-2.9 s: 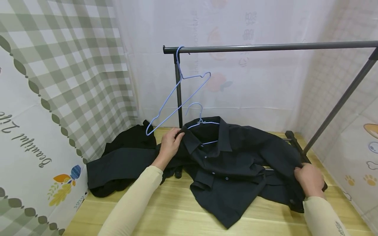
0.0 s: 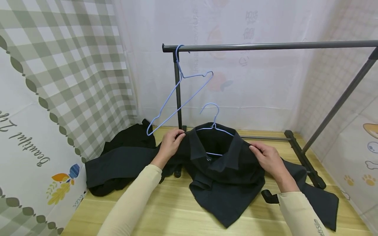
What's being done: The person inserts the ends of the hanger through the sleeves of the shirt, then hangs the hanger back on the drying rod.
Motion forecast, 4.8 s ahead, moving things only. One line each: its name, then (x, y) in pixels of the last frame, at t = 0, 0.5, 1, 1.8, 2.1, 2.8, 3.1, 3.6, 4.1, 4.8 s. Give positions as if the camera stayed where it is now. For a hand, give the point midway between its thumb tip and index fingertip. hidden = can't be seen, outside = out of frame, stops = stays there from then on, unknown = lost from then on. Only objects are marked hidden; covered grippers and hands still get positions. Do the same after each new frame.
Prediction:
dark gray button-up shirt: (227, 176) (229, 174) (233, 170) (239, 164) (242, 157) (244, 156) (245, 156) (244, 155) (243, 154) (241, 153)
blue wire hanger: (214, 127) (223, 126) (242, 121) (267, 116) (287, 110) (292, 109) (293, 111) (300, 113) (296, 113) (308, 115)
left hand: (189, 134) (187, 136) (182, 138) (170, 144) (165, 143) (181, 146) (193, 160) (166, 138) (173, 161) (151, 138)
right hand: (254, 146) (264, 147) (282, 148) (305, 150) (316, 151) (315, 150) (316, 152) (320, 155) (317, 155) (328, 158)

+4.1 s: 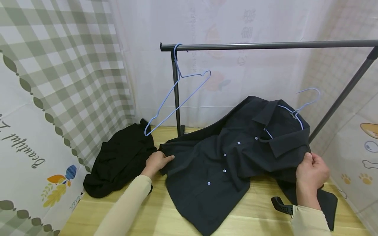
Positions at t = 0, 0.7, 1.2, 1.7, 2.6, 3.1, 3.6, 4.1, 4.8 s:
blue wire hanger: (295, 113) (306, 115) (300, 115) (297, 113) (303, 114) (301, 114) (308, 116) (311, 113) (306, 115)
left hand: (172, 161) (149, 138) (174, 163) (212, 225) (174, 184) (163, 152) (160, 161) (162, 164) (174, 152)
right hand: (315, 155) (326, 157) (320, 156) (318, 155) (323, 156) (322, 156) (324, 158) stops

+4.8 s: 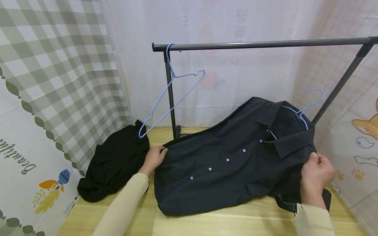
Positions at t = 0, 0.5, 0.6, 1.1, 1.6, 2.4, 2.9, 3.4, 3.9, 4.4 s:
dark gray button-up shirt: (241, 159) (240, 157) (239, 157) (240, 156) (243, 156) (255, 148) (277, 142) (303, 134) (301, 140) (302, 140)
blue wire hanger: (300, 113) (302, 111) (302, 111) (302, 109) (306, 105) (317, 86) (336, 72) (358, 55) (344, 71) (344, 71)
left hand: (170, 153) (163, 156) (162, 155) (159, 152) (166, 141) (178, 121) stops
right hand: (319, 154) (322, 153) (322, 153) (324, 151) (329, 149) (359, 134) unknown

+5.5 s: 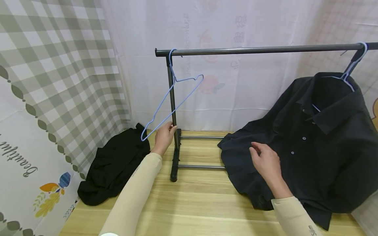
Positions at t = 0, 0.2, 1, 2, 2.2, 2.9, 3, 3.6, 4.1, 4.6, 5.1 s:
black shirt: (114, 165) (114, 165) (114, 165) (123, 163) (124, 163) (139, 170) (141, 172) (141, 172) (177, 165) (207, 168) (203, 171)
left hand: (180, 125) (180, 125) (165, 136) (112, 151) (114, 157) (132, 163) (134, 166) (141, 158) (173, 145) (197, 154) (206, 149)
right hand: (258, 146) (246, 151) (216, 160) (165, 166) (160, 169) (151, 181) (155, 184) (162, 167) (203, 151) (239, 145) (211, 147)

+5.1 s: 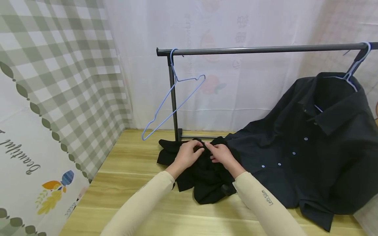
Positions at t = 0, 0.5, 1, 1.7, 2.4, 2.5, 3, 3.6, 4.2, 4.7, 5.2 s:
black shirt: (204, 170) (204, 170) (202, 172) (205, 162) (207, 160) (208, 157) (208, 146) (215, 138) (210, 162) stops
left hand: (207, 148) (207, 154) (199, 138) (195, 139) (199, 127) (199, 122) (204, 107) (199, 96) (196, 125) (192, 126) (196, 122)
right hand: (212, 146) (215, 149) (209, 163) (234, 130) (241, 122) (242, 120) (256, 93) (265, 76) (245, 121) (243, 124) (244, 118)

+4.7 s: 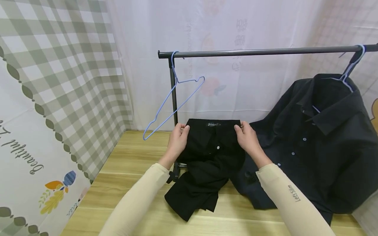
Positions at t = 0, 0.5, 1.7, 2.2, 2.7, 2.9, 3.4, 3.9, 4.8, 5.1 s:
black shirt: (210, 163) (211, 160) (202, 174) (201, 179) stops
blue wire hanger: (174, 98) (174, 98) (174, 98) (174, 98) (174, 98) (174, 98) (174, 98) (174, 98) (177, 98) (185, 91)
left hand: (192, 127) (196, 122) (189, 149) (186, 158) (189, 158) (188, 154) stops
right hand: (243, 125) (243, 118) (224, 156) (229, 158) (229, 156) (228, 144) (208, 123) (180, 96) (174, 91) (182, 88)

